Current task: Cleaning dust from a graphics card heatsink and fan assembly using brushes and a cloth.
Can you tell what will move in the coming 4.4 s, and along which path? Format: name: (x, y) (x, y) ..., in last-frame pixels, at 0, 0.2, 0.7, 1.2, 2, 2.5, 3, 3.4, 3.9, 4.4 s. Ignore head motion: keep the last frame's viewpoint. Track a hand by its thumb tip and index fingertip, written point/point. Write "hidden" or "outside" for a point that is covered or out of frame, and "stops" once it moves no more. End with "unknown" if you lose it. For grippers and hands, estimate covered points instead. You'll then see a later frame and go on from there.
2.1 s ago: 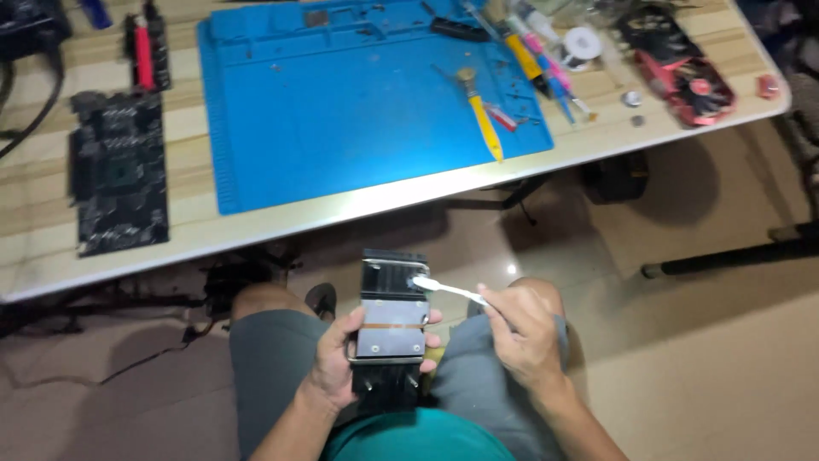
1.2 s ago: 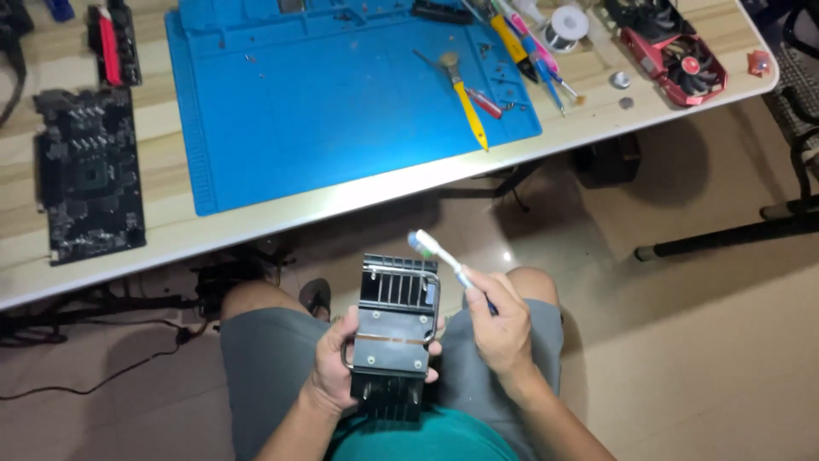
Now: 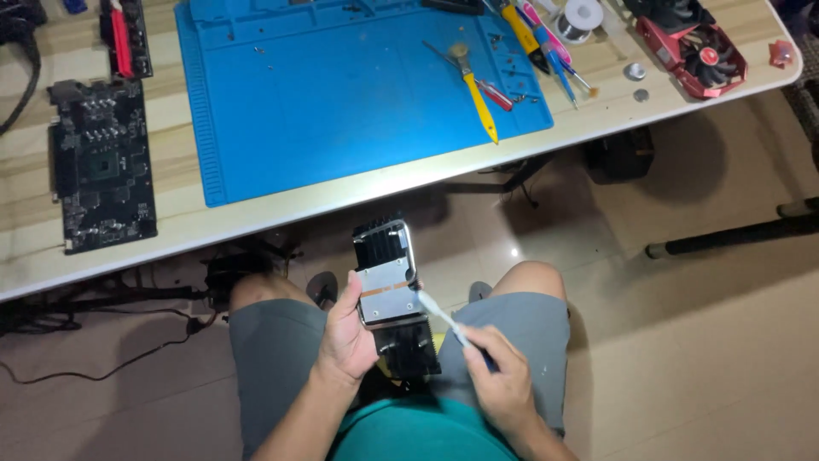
black finned heatsink with silver plate: (389, 292) (386, 286) (394, 284) (396, 266) (410, 314) (382, 313) (366, 304) (373, 295) stops
white and blue toothbrush: (452, 324) (466, 302) (460, 320) (492, 302) (459, 229) (431, 220) (434, 312) (422, 294) (422, 277) (504, 254)
left hand: (354, 273)/(403, 266) (344, 268)/(377, 259) (350, 263)/(367, 280) (340, 261)/(364, 246) (288, 252)/(355, 250) (379, 333)/(370, 279) (363, 321)/(349, 274) (369, 311)/(354, 260) (366, 305)/(352, 254) (354, 311)/(345, 258)
right hand: (467, 349)/(457, 328) (479, 338)/(472, 305) (480, 358)/(473, 325) (485, 341)/(484, 308) (463, 265)/(455, 269) (441, 253)/(428, 238) (471, 349)/(448, 320) (456, 337)/(437, 304) (460, 318)/(436, 283) (552, 298)/(519, 262)

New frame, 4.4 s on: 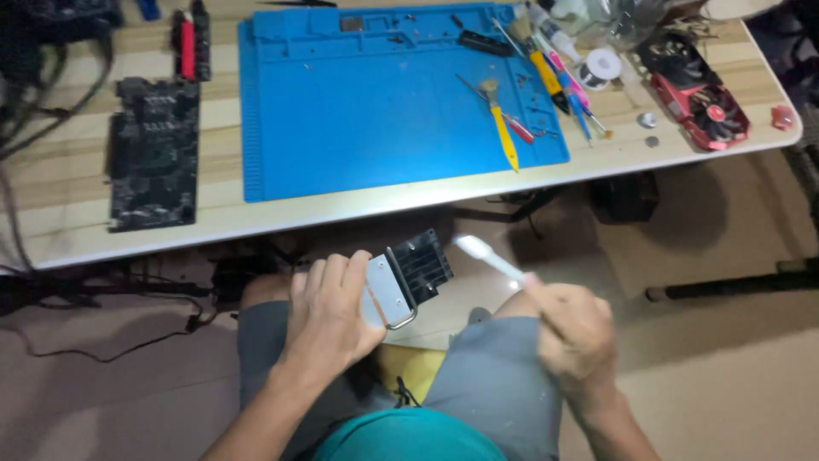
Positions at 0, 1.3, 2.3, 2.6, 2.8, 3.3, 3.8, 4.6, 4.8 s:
black finned heatsink with silver plate: (380, 298) (373, 284) (394, 304) (387, 301) (376, 289) (384, 301) (384, 306) (397, 308) (403, 308)
white and blue toothbrush: (513, 273) (500, 290) (472, 267) (472, 275) (489, 313) (466, 307) (467, 286) (484, 300) (471, 295)
left hand: (365, 313)/(363, 261) (367, 301)/(352, 255) (388, 314)/(386, 274) (380, 309)/(377, 266) (365, 301)/(360, 258) (372, 316)/(371, 261) (377, 322)/(372, 264) (389, 322)/(390, 273) (391, 319)/(395, 274)
right hand: (556, 319)/(528, 281) (524, 320)/(506, 301) (492, 301)/(483, 276) (488, 306)/(483, 283) (514, 347)/(497, 318) (482, 333)/(475, 310) (494, 321)/(482, 296) (503, 338)/(495, 312) (497, 333)/(484, 306)

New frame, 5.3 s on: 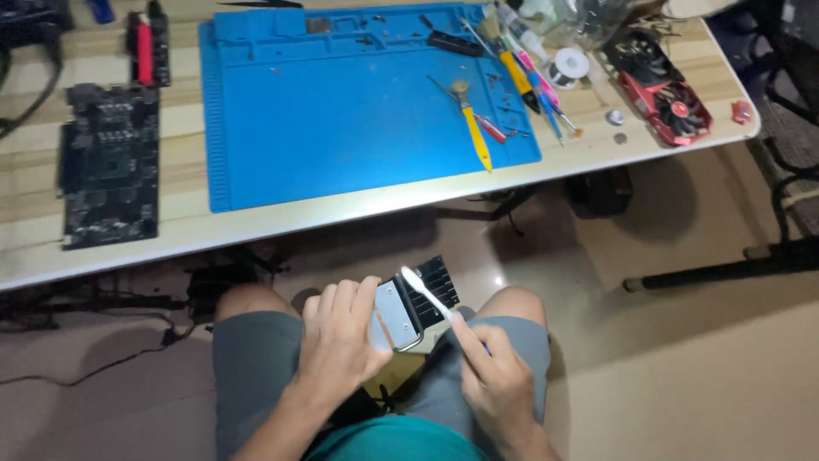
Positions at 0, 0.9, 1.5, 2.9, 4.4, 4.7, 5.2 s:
black finned heatsink with silver plate: (385, 320) (374, 312) (380, 317) (368, 301) (377, 315) stops
white and blue toothbrush: (443, 309) (431, 319) (417, 306) (438, 326) (467, 297) (479, 289) (504, 264)
left hand: (372, 334)/(374, 286) (363, 322)/(360, 280) (384, 334)/(372, 280) (356, 302)/(350, 268) (364, 325)/(366, 280) (366, 329)/(367, 279) (362, 337)/(362, 280)
right hand: (472, 342)/(457, 317) (449, 358)/(439, 330) (440, 345)/(429, 316) (460, 363)/(446, 335) (502, 319)/(483, 299) (512, 307)/(492, 294) (529, 294)/(520, 274)

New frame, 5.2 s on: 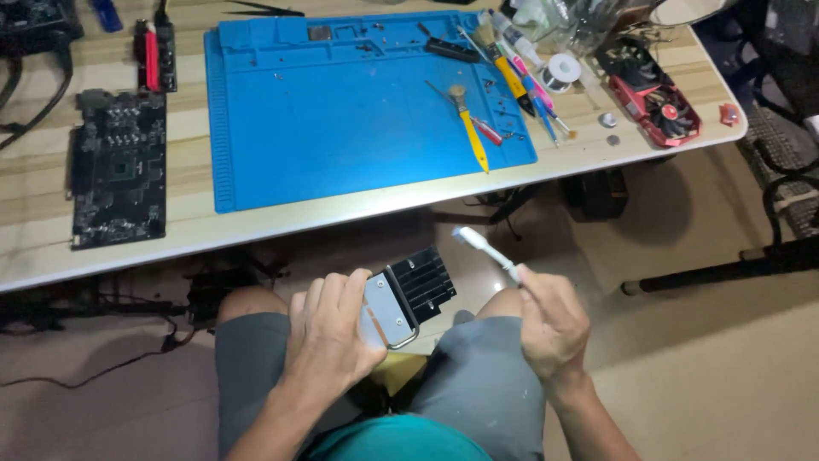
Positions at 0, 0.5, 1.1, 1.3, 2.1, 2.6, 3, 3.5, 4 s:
black finned heatsink with silver plate: (379, 318) (376, 320) (379, 316) (348, 302) (377, 293) (382, 319) (381, 325) (382, 332) (389, 342)
white and blue toothbrush: (504, 262) (484, 263) (468, 291) (483, 321) (428, 302) (428, 310) (426, 302) (460, 291) (417, 310)
left hand: (366, 336)/(366, 279) (361, 336)/(366, 283) (372, 330)/(366, 277) (354, 326)/(328, 265) (356, 298)/(355, 279) (331, 284)/(395, 281) (342, 297)/(410, 298) (331, 290)/(407, 288) (344, 300)/(418, 315)
right hand: (529, 292)/(520, 271) (521, 295)/(499, 271) (483, 320)/(476, 295) (502, 347)/(490, 327) (410, 331)/(403, 316) (414, 340)/(405, 344) (434, 311)/(416, 311) (473, 299)/(465, 287) (437, 313)/(436, 315)

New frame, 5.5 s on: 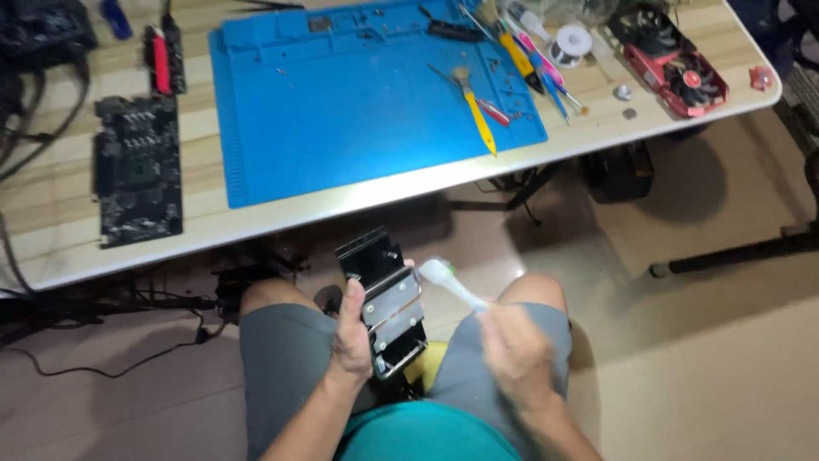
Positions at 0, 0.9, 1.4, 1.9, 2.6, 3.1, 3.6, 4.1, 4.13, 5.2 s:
black finned heatsink with silver plate: (392, 309) (376, 296) (386, 300) (381, 290) (374, 137) (367, 132) (365, 128) stops
white and blue toothbrush: (472, 300) (483, 346) (448, 336) (505, 293) (515, 303) (488, 317) (474, 268) (413, 102) (414, 105) (403, 102)
left hand: (352, 281)/(405, 267) (317, 267)/(398, 250) (329, 262)/(421, 263) (323, 246)/(413, 250) (326, 88)/(337, 93) (333, 92)/(321, 88) (356, 143)/(338, 104) (376, 163)/(344, 118) (376, 162)/(344, 116) outside
right hand: (487, 317)/(482, 306) (495, 361)/(488, 345) (479, 338)/(467, 325) (527, 305)/(515, 294) (523, 332)/(523, 325) (501, 338)/(499, 329) (487, 299)/(489, 289) (424, 162)/(422, 130) (427, 180)/(425, 151) (466, 313)/(463, 304)

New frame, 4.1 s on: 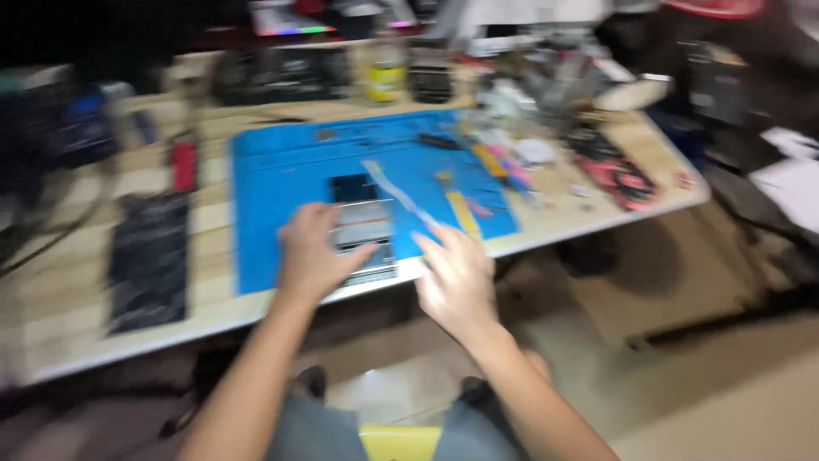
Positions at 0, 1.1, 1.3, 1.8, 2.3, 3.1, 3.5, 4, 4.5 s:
black electric air blower: hidden outside outside hidden hidden outside (403, 454) (414, 446) (468, 429)
left hand: (368, 248)/(341, 209) outside outside unknown
right hand: (417, 266)/(415, 241) (453, 391)/(449, 381) (458, 397)/(455, 385) (452, 420)/(451, 414) (448, 410)/(443, 403) outside/(403, 438) outside/(423, 409) outside/(440, 418) (446, 451)/(488, 392)

